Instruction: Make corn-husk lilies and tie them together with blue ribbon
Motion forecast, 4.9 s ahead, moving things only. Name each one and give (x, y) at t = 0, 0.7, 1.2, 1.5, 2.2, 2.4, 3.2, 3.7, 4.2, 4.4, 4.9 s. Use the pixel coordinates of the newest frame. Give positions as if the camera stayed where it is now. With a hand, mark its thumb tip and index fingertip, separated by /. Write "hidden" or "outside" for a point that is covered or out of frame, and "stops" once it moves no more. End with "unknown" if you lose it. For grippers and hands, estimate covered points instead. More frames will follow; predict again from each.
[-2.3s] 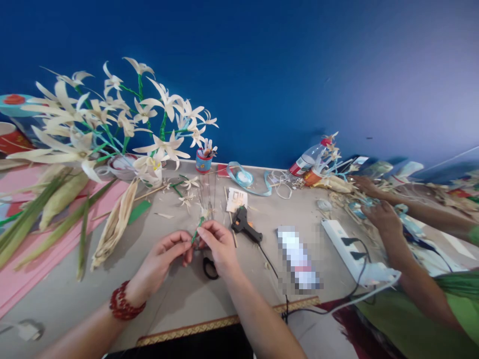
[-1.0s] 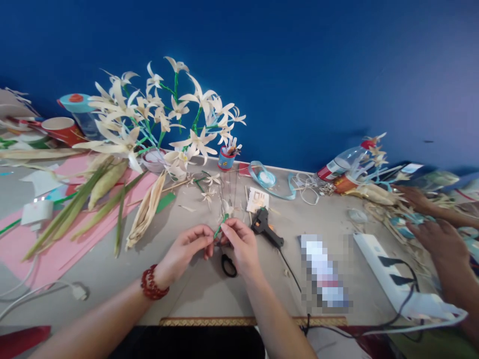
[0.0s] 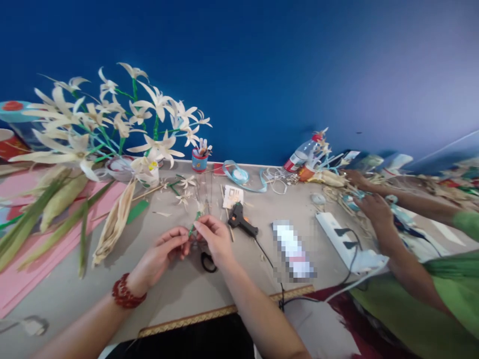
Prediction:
corn-husk lily with green stem: (197, 218) (194, 227) (196, 221) (197, 220) (195, 220) (195, 219) (191, 215) (189, 213) (189, 214) (193, 215) (192, 214)
right hand: (195, 222)/(197, 227) (195, 224)/(197, 226) (196, 223)/(197, 227) (198, 221)/(199, 225) (195, 224)/(197, 227) (195, 224)/(196, 227) (205, 217)/(205, 221) (264, 173)/(263, 172) (257, 191)/(256, 192) (262, 202)/(263, 205) (235, 199)/(234, 199)

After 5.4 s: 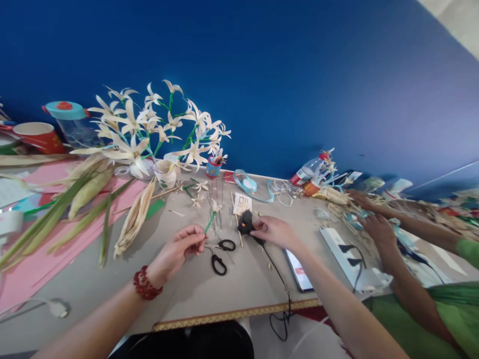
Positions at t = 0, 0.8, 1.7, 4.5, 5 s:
corn-husk lily with green stem: (212, 217) (214, 218) (211, 215) (202, 213) (200, 210)
light blue ribbon strip: (271, 192) (271, 192) (275, 186) (323, 167) (305, 154)
left hand: (205, 234)/(203, 238) (206, 234)/(203, 239) (204, 231)/(202, 236) (198, 228)/(196, 231) (197, 226)/(193, 229)
right hand: (254, 230)/(257, 227) (259, 224)/(260, 222) (272, 180)/(273, 179) (329, 113)/(370, 133) unknown

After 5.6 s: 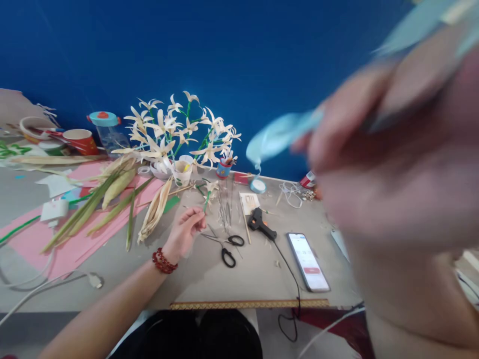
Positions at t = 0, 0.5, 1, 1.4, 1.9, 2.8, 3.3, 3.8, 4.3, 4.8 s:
corn-husk lily with green stem: (208, 197) (220, 208) (226, 217) (231, 226) (220, 205) (203, 193) (90, 188) outside (136, 240) (216, 222)
light blue ribbon spool: (257, 185) (257, 185) (257, 185) (257, 185) (257, 185) (257, 185) (258, 174) (147, 268) (161, 264) (136, 235)
light blue ribbon strip: (281, 135) (215, 277) (237, 273) (256, 262) (248, 261) (246, 205) (205, 217) (65, 258) (157, 256) (209, 247)
left hand: (204, 214)/(202, 217) (214, 225)/(213, 225) unknown
right hand: (281, 292)/(249, 300) (198, 358)/outside (237, 307)/(234, 317) (230, 263)/(226, 266) (256, 260)/(252, 262) (267, 178)/(272, 173) (257, 182)/(261, 174) (135, 289)/(153, 244) (169, 267)/(172, 243) (221, 242)/(216, 238)

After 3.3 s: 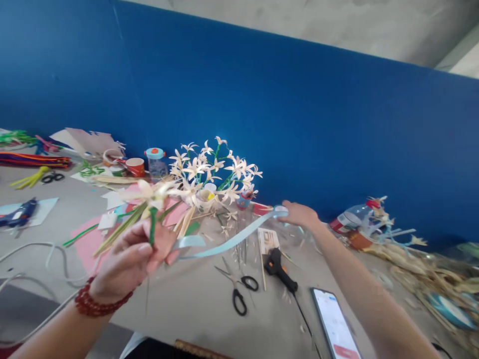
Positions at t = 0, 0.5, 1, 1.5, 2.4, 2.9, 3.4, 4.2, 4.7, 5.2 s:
corn-husk lily with green stem: (147, 226) (41, 210) (165, 269) (231, 259) (228, 253) (231, 251) stops
light blue ribbon spool: (280, 211) (163, 289) (176, 289) (161, 255) stops
light blue ribbon strip: (221, 246) (114, 268) (176, 283) (221, 285) (226, 268) (226, 263) (225, 259) stops
right hand: (278, 220)/(283, 211) (150, 309)/(171, 266) (182, 296)/(188, 270) (233, 282)/(229, 276) (234, 273)/(232, 276) (231, 272)/(230, 276) (231, 265)/(231, 270) (230, 266)/(229, 272) stops

